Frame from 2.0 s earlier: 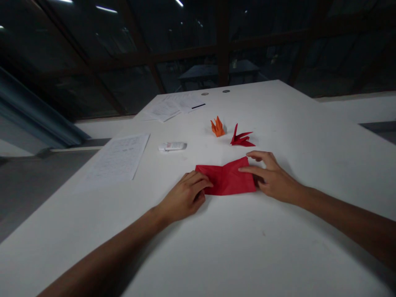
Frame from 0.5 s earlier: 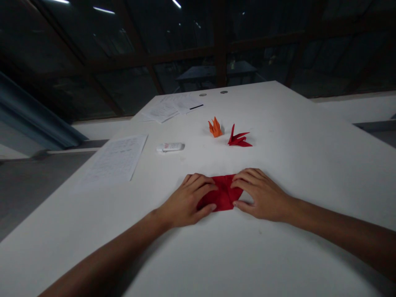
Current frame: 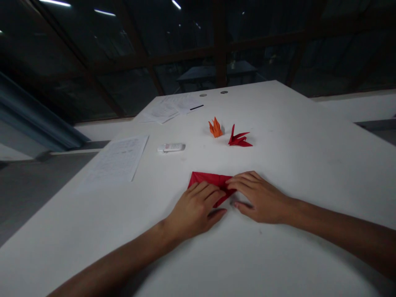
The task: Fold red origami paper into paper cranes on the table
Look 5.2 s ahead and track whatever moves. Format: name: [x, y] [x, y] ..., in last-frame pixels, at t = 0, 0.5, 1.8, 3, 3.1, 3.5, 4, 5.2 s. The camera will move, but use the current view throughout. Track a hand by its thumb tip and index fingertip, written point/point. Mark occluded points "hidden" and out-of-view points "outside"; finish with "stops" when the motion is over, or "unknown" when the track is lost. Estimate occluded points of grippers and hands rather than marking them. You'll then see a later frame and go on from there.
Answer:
red origami paper: [215, 183] [219, 179] [223, 190] [225, 187] [225, 187] [227, 187] [226, 187] [226, 198]
left hand: [223, 209]/[224, 196] [205, 188]/[215, 180] [222, 210]/[221, 203] [223, 202]/[225, 190] [222, 201]/[226, 195] [221, 201]/[225, 190] [223, 201]/[209, 164] [226, 201]/[222, 182]
right hand: [237, 204]/[227, 191] [244, 179]/[244, 156] [236, 199]/[235, 199] [242, 188]/[231, 187] [239, 191]/[231, 190] [237, 191]/[231, 180] [238, 191]/[240, 185] [229, 196]/[227, 193]

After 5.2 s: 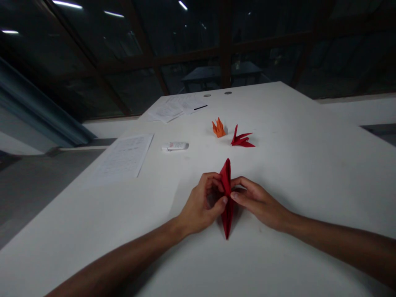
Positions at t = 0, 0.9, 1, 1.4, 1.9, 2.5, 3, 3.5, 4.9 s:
red origami paper: [227, 196] [227, 198] [227, 197] [227, 187] [229, 191] [230, 207] [232, 205] [221, 195] [227, 195]
left hand: [227, 199]/[223, 180] [220, 198]/[221, 176] [216, 196]/[218, 174] [204, 187]/[221, 178] [219, 186]/[218, 186] [224, 187]/[221, 175] [223, 186]/[218, 178] [208, 179]/[211, 181] [229, 215]/[225, 206]
right hand: [230, 194]/[228, 191] [230, 195]/[231, 188] [234, 191]/[234, 187] [249, 182]/[244, 182] [243, 176]/[239, 174] [235, 189]/[235, 181] [236, 186]/[237, 179] [243, 192]/[231, 187] [240, 195]/[234, 197]

